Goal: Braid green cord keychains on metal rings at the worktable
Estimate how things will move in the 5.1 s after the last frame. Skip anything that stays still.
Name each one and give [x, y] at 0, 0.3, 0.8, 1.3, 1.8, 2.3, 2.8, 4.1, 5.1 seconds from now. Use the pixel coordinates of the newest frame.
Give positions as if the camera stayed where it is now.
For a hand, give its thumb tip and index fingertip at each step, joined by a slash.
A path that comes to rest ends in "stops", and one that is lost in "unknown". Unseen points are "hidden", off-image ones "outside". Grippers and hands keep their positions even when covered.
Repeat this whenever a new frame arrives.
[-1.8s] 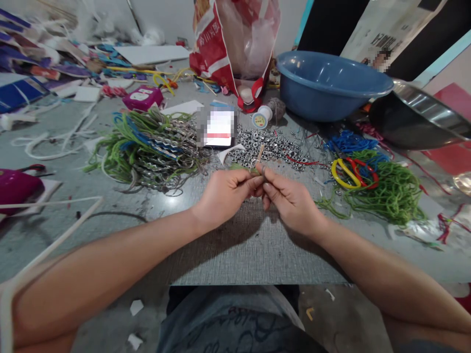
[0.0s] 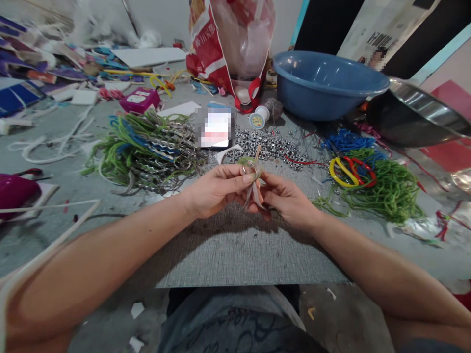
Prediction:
green and gray cord keychain: [255, 182] [257, 183] [258, 183] [256, 176] [259, 180] [260, 184] [259, 193] [261, 184] [258, 176]
left hand: [260, 180]/[254, 191] [263, 182]/[255, 194] [264, 184]/[254, 194] [260, 176]/[253, 185] [259, 179]/[253, 188] [260, 184]/[255, 194] [258, 186]/[248, 195] [265, 176]/[257, 187] [252, 168]/[248, 179]
right hand: [254, 193]/[239, 171] [257, 187]/[268, 141] [258, 182]/[260, 184] [271, 193]/[274, 196] [273, 180]/[257, 169] [264, 185]/[255, 179] [269, 200]/[266, 205] [246, 193]/[250, 199] [261, 186]/[261, 190]

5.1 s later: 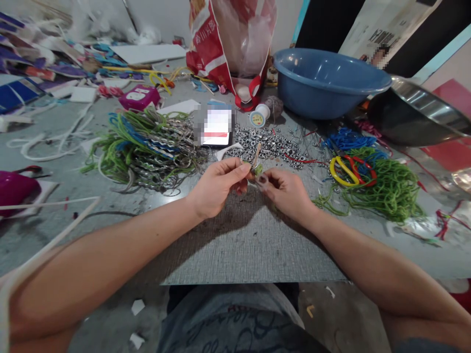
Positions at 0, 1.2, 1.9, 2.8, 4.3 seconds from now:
green and gray cord keychain: [258, 175] [250, 173] [253, 177] [259, 184] [263, 187]
left hand: [252, 167]/[248, 177] [245, 156]/[238, 169] [247, 163]/[243, 176] [262, 178]/[252, 186] [272, 205]/[256, 200]
right hand: [261, 184]/[261, 188] [264, 189]/[259, 189] [268, 174]/[266, 165] [261, 181]/[260, 167] [276, 166]/[279, 176]

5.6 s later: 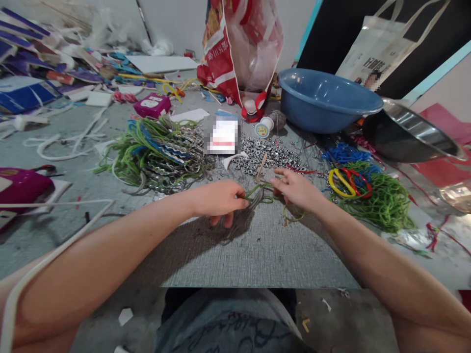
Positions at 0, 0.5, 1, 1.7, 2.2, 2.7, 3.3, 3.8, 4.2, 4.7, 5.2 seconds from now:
green and gray cord keychain: [259, 193] [251, 195] [252, 192] [247, 190] [249, 189] [256, 191] [257, 194] stops
left hand: [248, 206]/[240, 212] [244, 207]/[229, 211] [247, 199]/[224, 209] [227, 196]/[215, 207] [217, 191]/[206, 203] [214, 181]/[213, 182] [244, 208]/[253, 212] [246, 218]/[250, 225] [242, 220]/[245, 230] [241, 225]/[247, 237] [252, 215]/[257, 215]
right hand: [268, 180]/[268, 177] [267, 202]/[258, 195] [261, 216]/[248, 213] [247, 240]/[240, 212] [252, 254]/[241, 223] [253, 270]/[258, 247] [264, 228]/[255, 227] [264, 229]/[266, 232] [278, 221]/[283, 224] [278, 230]/[284, 233] [267, 239]/[263, 238]

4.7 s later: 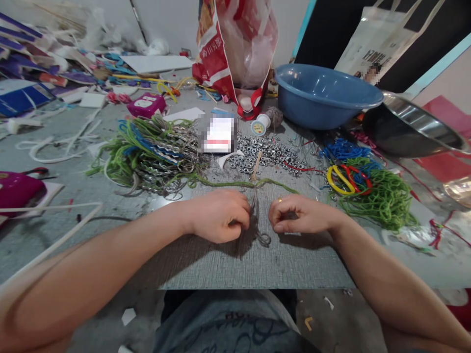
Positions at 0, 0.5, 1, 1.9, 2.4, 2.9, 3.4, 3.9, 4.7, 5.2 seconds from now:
left hand: [236, 226]/[243, 237] [248, 215]/[253, 215] [243, 216]/[257, 213] [247, 220]/[263, 214] [247, 200]/[243, 210] [249, 222]/[231, 230] [244, 242]/[229, 245] [243, 283]/[242, 304] [245, 192]/[252, 192] [243, 202]/[252, 203]
right hand: [274, 230]/[280, 233] [263, 240]/[260, 238] [261, 237]/[264, 241] [268, 217]/[269, 223] [251, 231]/[239, 224] [252, 237]/[252, 239] [252, 272]/[261, 255] [278, 274]/[273, 271] [281, 161]/[280, 163] [257, 188]/[255, 184]

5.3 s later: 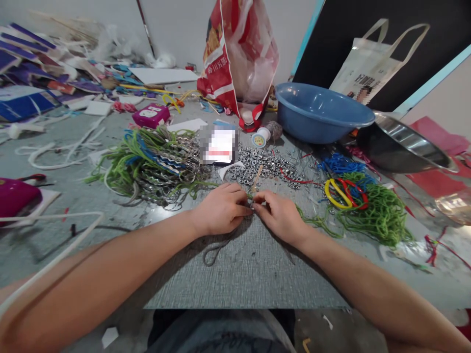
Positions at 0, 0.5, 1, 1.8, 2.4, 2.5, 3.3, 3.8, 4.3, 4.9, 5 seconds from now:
green and gray cord keychain: [251, 199] [252, 200] [257, 198] [257, 198] [262, 197] [263, 197] [260, 204] [262, 203] [257, 202] stops
left hand: [244, 213]/[252, 214] [244, 213]/[251, 214] [246, 212]/[253, 214] [245, 210]/[250, 212] [255, 208]/[253, 204] [253, 205]/[253, 201] [259, 213]/[254, 214] [256, 200]/[256, 204] [260, 206]/[255, 213] [257, 204]/[256, 205] [258, 205]/[256, 206]
right hand: [255, 205]/[252, 203] [254, 203]/[253, 202] [283, 192]/[282, 195] [296, 205]/[299, 210] [272, 191]/[278, 193] [269, 195]/[272, 197] [260, 215]/[262, 211] [285, 185]/[278, 183] [259, 203]/[251, 202] [264, 205]/[260, 205] [265, 204]/[260, 204]

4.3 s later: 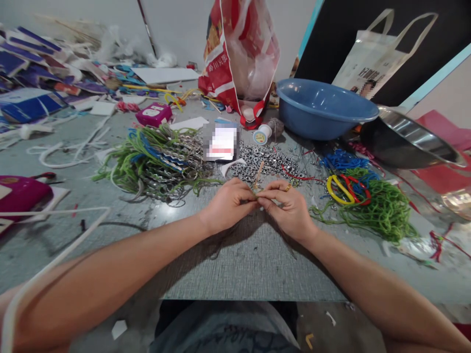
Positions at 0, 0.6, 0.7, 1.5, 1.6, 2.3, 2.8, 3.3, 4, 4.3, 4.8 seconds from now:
left hand: [261, 201]/[256, 209] [258, 199]/[257, 201] [259, 200]/[257, 202] [259, 187]/[251, 209] [262, 192]/[252, 212] [254, 206]/[252, 210] [250, 204]/[249, 205] [250, 202]/[251, 202] [254, 202]/[252, 203] [254, 201]/[249, 204] [246, 206]/[243, 208]
right hand: [260, 198]/[252, 198] [264, 200]/[261, 201] [266, 199]/[261, 199] [263, 198]/[256, 199] [262, 199]/[257, 202] [259, 208]/[256, 211] [265, 204]/[264, 208] [264, 201]/[263, 205] [260, 201]/[259, 203] [260, 202]/[258, 200] [257, 206]/[256, 202]

